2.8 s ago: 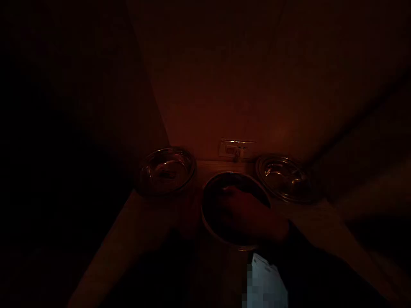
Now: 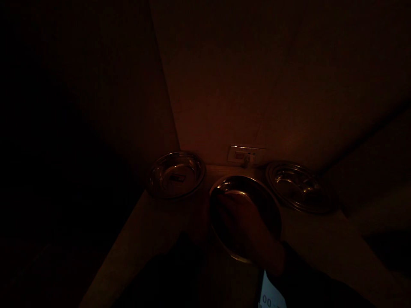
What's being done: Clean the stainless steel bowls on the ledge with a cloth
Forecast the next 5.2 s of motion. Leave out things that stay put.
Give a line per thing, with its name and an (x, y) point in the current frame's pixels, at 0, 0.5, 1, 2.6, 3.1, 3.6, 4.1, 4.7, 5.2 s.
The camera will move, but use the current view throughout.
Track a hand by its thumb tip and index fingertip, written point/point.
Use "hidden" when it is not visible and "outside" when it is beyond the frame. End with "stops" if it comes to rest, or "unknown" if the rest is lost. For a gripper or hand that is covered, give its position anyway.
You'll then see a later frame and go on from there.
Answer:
deep stainless steel bowl: (245, 217) (242, 213) (239, 209) (240, 207) (237, 205) stops
dark cleaning cloth: (223, 216) (223, 217) (223, 225) (227, 231) (225, 224) (230, 225) (225, 226) (224, 228) (228, 229)
right hand: (219, 208)/(211, 197) (218, 208)/(211, 202) (222, 242)/(219, 248) (223, 242)/(226, 246) (225, 241)/(219, 244) (234, 239)/(228, 245) (233, 243)/(229, 249) (225, 249)/(222, 255) (230, 245)/(222, 248)

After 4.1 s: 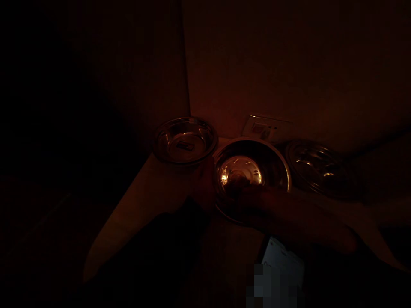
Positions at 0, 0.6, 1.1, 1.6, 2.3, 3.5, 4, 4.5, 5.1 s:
right hand: (241, 213)/(236, 217) (234, 217)/(229, 221) (238, 215)/(229, 216) (240, 216)/(227, 213) (233, 214)/(219, 209) (237, 204)/(228, 208) (237, 205)/(232, 210) unknown

